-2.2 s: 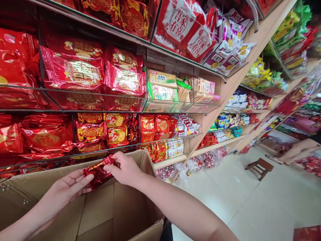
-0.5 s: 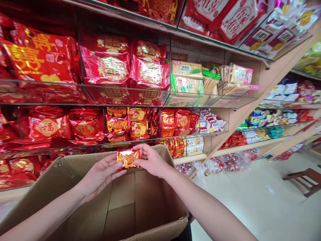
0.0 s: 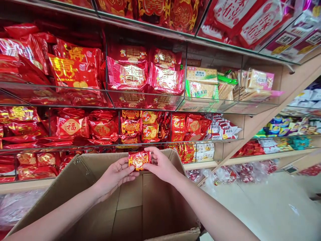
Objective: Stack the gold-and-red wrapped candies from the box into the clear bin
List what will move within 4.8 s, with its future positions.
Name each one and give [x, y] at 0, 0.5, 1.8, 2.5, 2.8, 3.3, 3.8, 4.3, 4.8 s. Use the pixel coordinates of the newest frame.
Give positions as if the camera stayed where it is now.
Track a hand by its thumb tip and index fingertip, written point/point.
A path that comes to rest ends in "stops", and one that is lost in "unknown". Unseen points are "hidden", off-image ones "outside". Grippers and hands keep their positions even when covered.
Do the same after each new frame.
gold-and-red wrapped candy: [139, 160] [140, 160] [139, 139] [139, 117] [138, 115] [137, 115] [136, 117] hidden hidden
left hand: [137, 167]/[137, 159] [135, 165]/[135, 160] [135, 146]/[136, 145] [153, 113]/[145, 115] [153, 114]/[147, 112] [151, 114]/[145, 115] [147, 117]/[146, 120] [139, 142]/[140, 128] [141, 140]/[136, 122]
right hand: [145, 166]/[144, 152] [146, 166]/[146, 149] [153, 159]/[150, 156] [156, 167]/[154, 167] [154, 170]/[153, 171] [156, 166]/[154, 166] [156, 132]/[150, 122] [150, 125]/[148, 115] [144, 120]/[143, 114]

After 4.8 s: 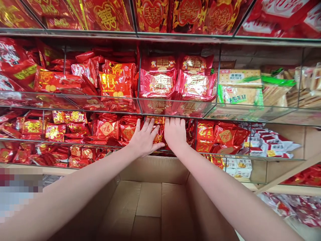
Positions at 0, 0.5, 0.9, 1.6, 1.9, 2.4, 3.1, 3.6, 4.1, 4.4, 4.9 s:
gold-and-red wrapped candy: hidden hidden hidden hidden hidden hidden hidden hidden [188, 139] [192, 139] [184, 126]
left hand: [165, 145]/[160, 127] [160, 146]/[159, 127] [158, 149]/[157, 129] [164, 145]/[166, 129] [166, 145]/[166, 130] [170, 140]/[169, 125] [168, 138]/[167, 126] [171, 147]/[172, 132] [171, 146]/[173, 133] [170, 148]/[173, 134] [169, 149]/[173, 134]
right hand: [168, 125]/[168, 119] [166, 130]/[169, 119] [166, 134]/[170, 122] [174, 137]/[171, 133] [174, 139]/[169, 128] [173, 139]/[170, 130] [174, 143]/[170, 133] [191, 150]/[185, 138] [188, 144]/[189, 139] [197, 141]/[197, 137] [192, 128]/[194, 123]

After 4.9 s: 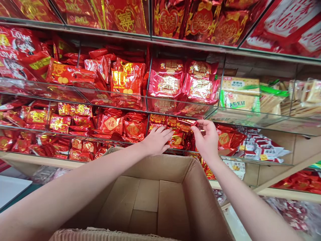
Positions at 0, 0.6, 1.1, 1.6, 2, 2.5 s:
gold-and-red wrapped candy: [187, 125] [175, 125] [174, 124] [173, 123] [175, 126] [176, 127]
left hand: [170, 146]/[175, 133] [167, 146]/[174, 134] [166, 144]/[175, 134] [165, 141]/[175, 136] [170, 141]/[174, 125] [173, 144]/[175, 126]
right hand: [194, 127]/[196, 122] [182, 123]/[181, 121] [182, 124]/[179, 122] [179, 123]/[180, 122] [180, 128]/[180, 128] [179, 142]/[180, 130]

